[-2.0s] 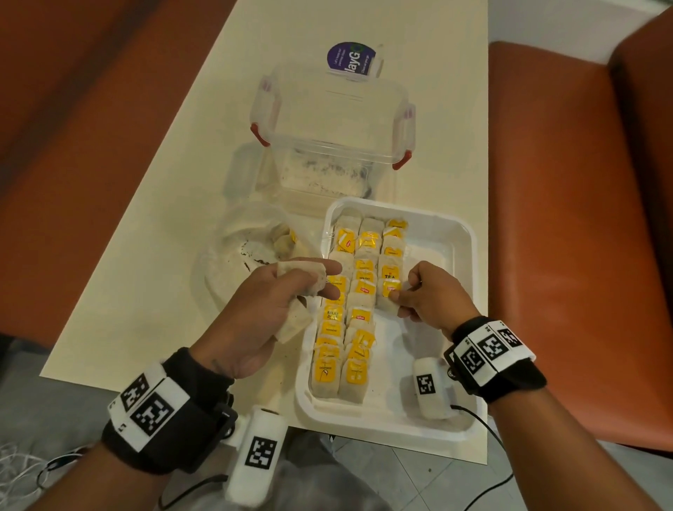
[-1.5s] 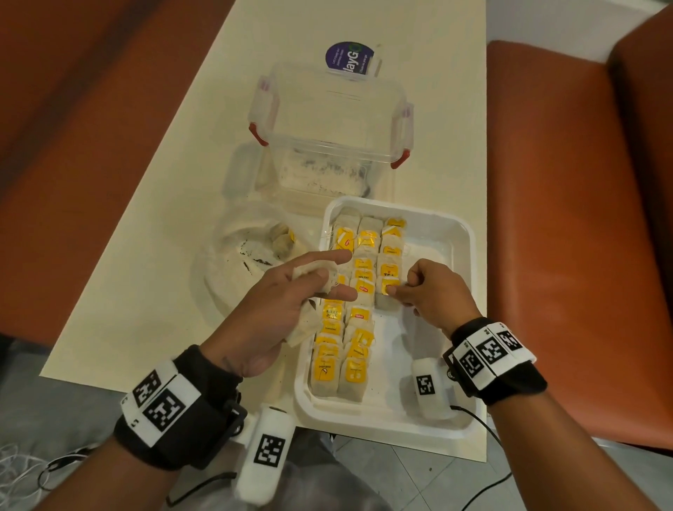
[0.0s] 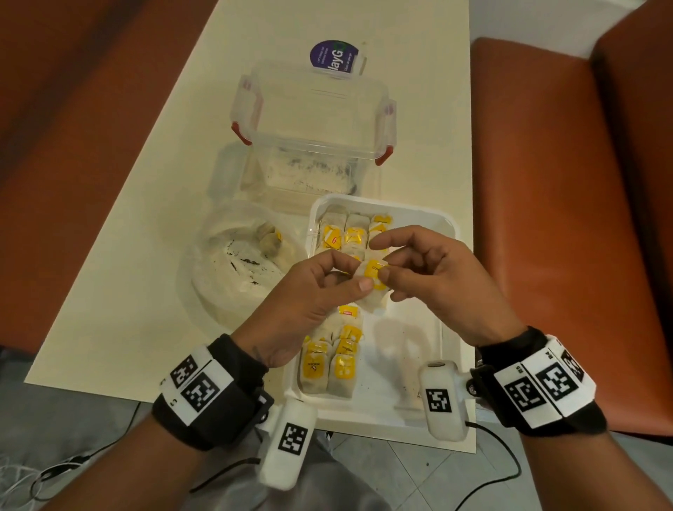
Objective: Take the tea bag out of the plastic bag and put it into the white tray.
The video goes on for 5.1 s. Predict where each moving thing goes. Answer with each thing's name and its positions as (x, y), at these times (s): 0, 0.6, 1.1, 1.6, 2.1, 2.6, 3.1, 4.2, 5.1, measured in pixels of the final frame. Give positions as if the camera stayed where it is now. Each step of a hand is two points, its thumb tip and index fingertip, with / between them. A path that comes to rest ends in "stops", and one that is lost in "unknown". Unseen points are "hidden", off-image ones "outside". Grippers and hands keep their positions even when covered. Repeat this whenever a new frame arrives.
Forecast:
tea bag with yellow tag: (371, 282) (370, 287) (374, 328) (374, 305) (376, 301) (376, 301) (376, 301) (376, 301) hidden
tea bag with yellow tag: hidden hidden (315, 318) (323, 301) (332, 306) (367, 310) (380, 331) (372, 312) (370, 309)
left hand: (367, 287)/(364, 278) (363, 291)/(368, 289) (336, 268)/(337, 266) (344, 311)/(339, 279) (357, 320)/(350, 274) (387, 324)/(387, 279) (385, 350)/(384, 287) (317, 296)/(316, 286) (276, 243)/(268, 223)
right hand: (379, 273)/(371, 251) (376, 273)/(379, 270) (378, 320)/(374, 315) (383, 298)/(378, 292) (372, 275)/(378, 274) (375, 309)/(378, 303) (389, 331)/(394, 322) (378, 314)/(386, 314) (364, 284)/(380, 286)

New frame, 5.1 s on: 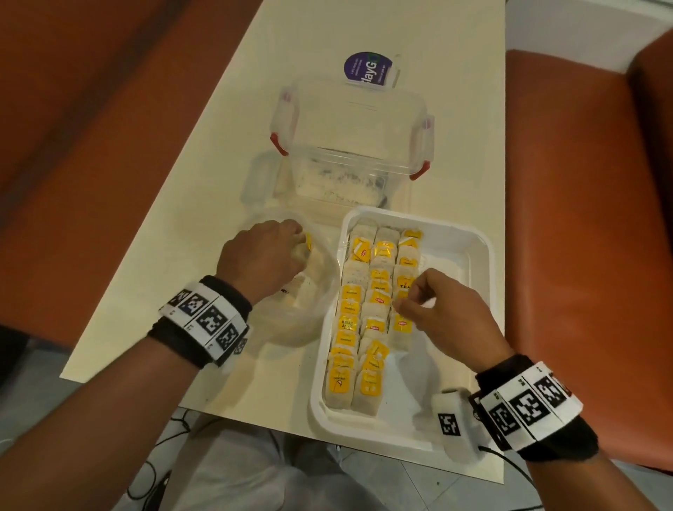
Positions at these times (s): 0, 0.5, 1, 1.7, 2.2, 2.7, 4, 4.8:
clear plastic bag: (297, 290) (297, 290) (296, 257) (286, 263) (266, 252) stops
tea bag with yellow tag: (304, 247) (296, 239) (288, 232) (250, 233) (284, 241) (326, 254) (399, 274) (419, 271)
left hand: (306, 254)/(299, 232) (298, 237)/(296, 226) (298, 236)/(300, 232) (277, 239)/(270, 237) (292, 207)/(300, 223) (318, 225)/(336, 239) (397, 285)/(393, 282) (368, 264)/(370, 252)
right hand: (395, 300)/(412, 303) (313, 256)/(317, 238) (341, 251)/(345, 235) (339, 258)/(343, 248) (304, 239)/(319, 237) (333, 261)/(348, 257) (405, 268)/(411, 269) (426, 264)/(432, 264)

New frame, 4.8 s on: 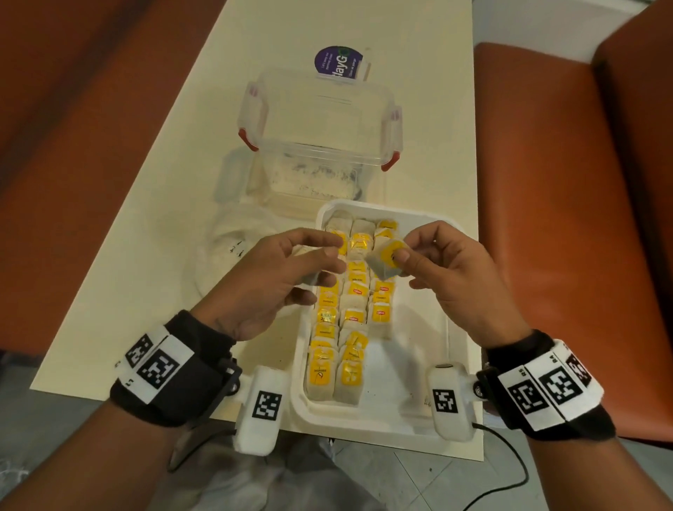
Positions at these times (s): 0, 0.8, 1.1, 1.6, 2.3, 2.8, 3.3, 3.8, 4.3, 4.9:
tea bag with yellow tag: (387, 258) (381, 355) (378, 340) (379, 335) stops
tea bag with yellow tag: (306, 263) (317, 270) (318, 267) (326, 271) (337, 286) (372, 293) (375, 308) (382, 378) (376, 359) (379, 347)
left hand: (338, 255)/(342, 243) (323, 286)/(343, 242) (321, 284)/(344, 241) (327, 290)/(358, 255) (337, 288)/(365, 265) (364, 316)/(381, 251) (386, 328)/(382, 321) (358, 366)/(359, 326) (307, 316)/(310, 304) (270, 290)/(266, 283)
right hand: (396, 252)/(402, 251) (389, 353)/(380, 347) (385, 332)/(373, 328) (388, 329)/(379, 325) (369, 296)/(388, 305) (384, 298)/(386, 296) (384, 307)/(383, 299) (386, 377)/(387, 370) (382, 350)/(381, 345) (379, 334)/(390, 329)

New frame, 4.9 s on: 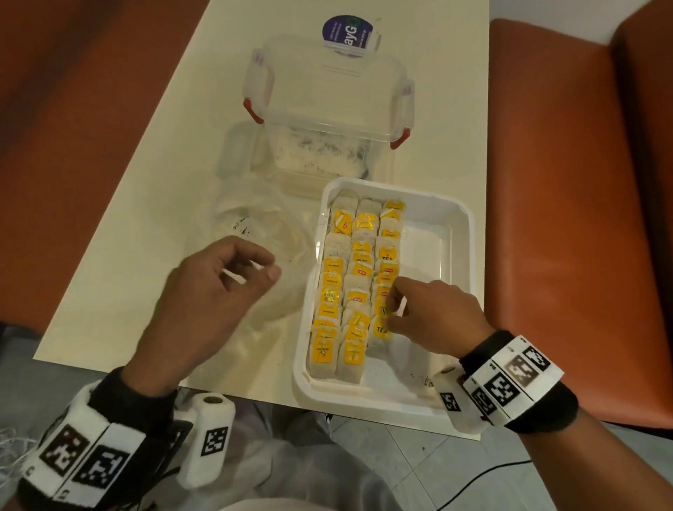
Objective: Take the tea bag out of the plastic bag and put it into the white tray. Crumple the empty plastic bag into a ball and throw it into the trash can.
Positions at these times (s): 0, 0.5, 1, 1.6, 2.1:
clear plastic bag: (256, 232) (250, 248) (270, 226) (266, 228) (270, 239)
left hand: (275, 266)/(271, 259) (247, 273)/(218, 241) (233, 260)/(256, 219) (227, 232)/(246, 230) (262, 205)/(280, 196)
right hand: (383, 314)/(394, 310) (290, 233)/(311, 214) (322, 233)/(324, 205) (323, 217)/(319, 177) (295, 268)/(274, 246)

